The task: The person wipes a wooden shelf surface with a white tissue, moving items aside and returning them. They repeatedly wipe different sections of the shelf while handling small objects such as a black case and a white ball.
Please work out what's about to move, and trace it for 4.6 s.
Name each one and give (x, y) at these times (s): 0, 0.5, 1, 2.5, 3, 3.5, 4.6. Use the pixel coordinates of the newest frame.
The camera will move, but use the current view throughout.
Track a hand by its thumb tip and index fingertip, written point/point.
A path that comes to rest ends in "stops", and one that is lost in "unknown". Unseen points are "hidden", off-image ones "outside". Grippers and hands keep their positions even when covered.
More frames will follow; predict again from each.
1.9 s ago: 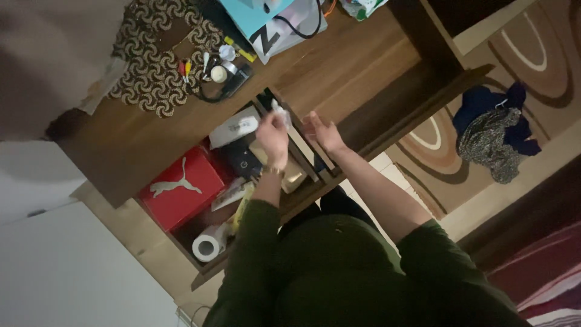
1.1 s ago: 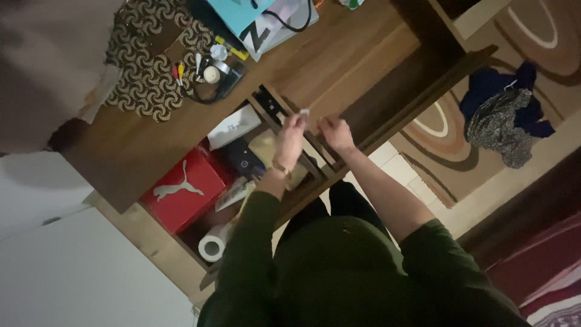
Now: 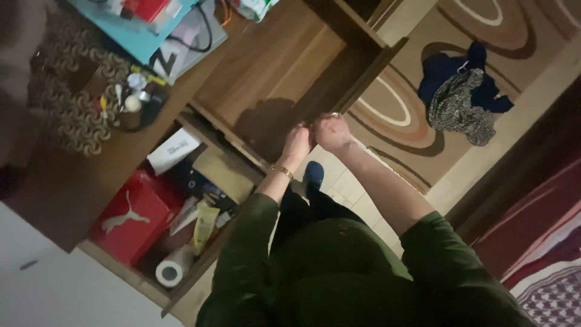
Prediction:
left hand: (310, 136)/(309, 133) (342, 91)/(344, 93) (366, 64)/(367, 63) (269, 188)/(270, 187) (233, 223)/(237, 216) (229, 227)/(235, 216) (285, 161)/(284, 159)
right hand: (315, 131)/(319, 132) (356, 86)/(356, 92) (372, 59)/(377, 63) (273, 172)/(277, 175) (230, 221)/(237, 220) (228, 223)/(243, 223) (285, 156)/(289, 153)

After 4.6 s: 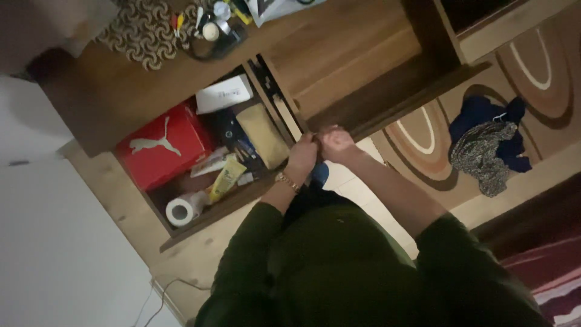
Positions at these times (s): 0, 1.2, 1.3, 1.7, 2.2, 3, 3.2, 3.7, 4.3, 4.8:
crumpled white tissue: hidden hidden hidden (285, 115) (206, 91) (138, 77) (144, 86) stops
black adapter with RCA cables: (222, 40) (222, 40) (222, 40) (222, 40) (222, 40) (222, 40) (222, 40) (222, 40) (250, 58) (323, 99)
left hand: (313, 147)/(312, 145) (295, 124)/(297, 116) (298, 129)/(300, 121) (284, 125)/(285, 115) (214, 104)/(212, 95) (150, 82)/(144, 69) (186, 77)/(183, 60) (225, 58)/(218, 41) (233, 74)/(236, 57) (310, 101)/(315, 94)
right hand: (319, 142)/(322, 141) (291, 112)/(298, 108) (294, 119)/(300, 115) (290, 121)/(286, 113) (212, 115)/(200, 104) (182, 113)/(172, 95) (192, 99)/(188, 84) (241, 94)/(240, 74) (265, 75)/(266, 74) (335, 91)/(338, 92)

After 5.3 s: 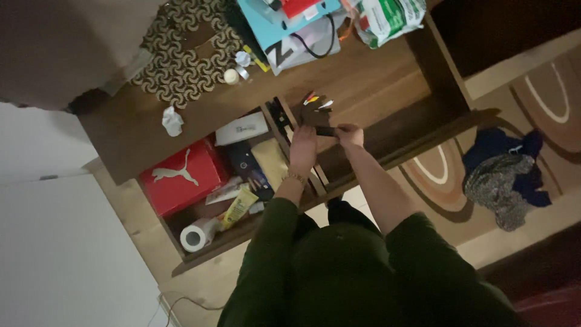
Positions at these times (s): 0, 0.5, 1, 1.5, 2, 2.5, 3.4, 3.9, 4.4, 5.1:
black adapter with RCA cables: (324, 131) (309, 124) (311, 124) (307, 117) hidden hidden hidden (311, 123) stops
small container with white ball top: (231, 76) (231, 76) (231, 76) (231, 76) (233, 74) (235, 71) (320, 124) (340, 147) hidden hidden
left hand: (315, 138)/(315, 129) (315, 145)/(316, 136) (323, 142)/(320, 136) (281, 100)/(271, 93) (254, 70)/(245, 57) (244, 77)/(226, 57) (319, 132)/(318, 106) (339, 155)/(341, 129) (338, 164)/(341, 149) (345, 163)/(348, 152)
right hand: (336, 129)/(338, 125) (322, 128)/(327, 128) (324, 128)/(325, 134) (319, 102)/(323, 107) (293, 97)/(298, 105) (283, 102)/(290, 111) (325, 116)/(325, 113) (342, 144)/(342, 144) (335, 159)/(339, 161) (352, 167)/(358, 167)

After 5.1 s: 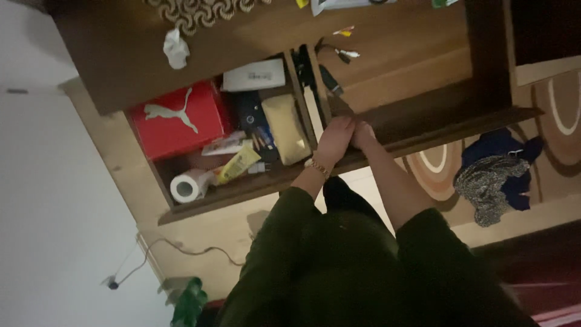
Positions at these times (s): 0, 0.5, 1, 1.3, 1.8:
left hand: (347, 132)/(354, 120) (336, 117)/(337, 105) (343, 50)/(341, 31) outside outside
right hand: (350, 137)/(357, 139) (347, 109)/(350, 106) (341, 70)/(346, 72) (335, 18)/(336, 13) outside

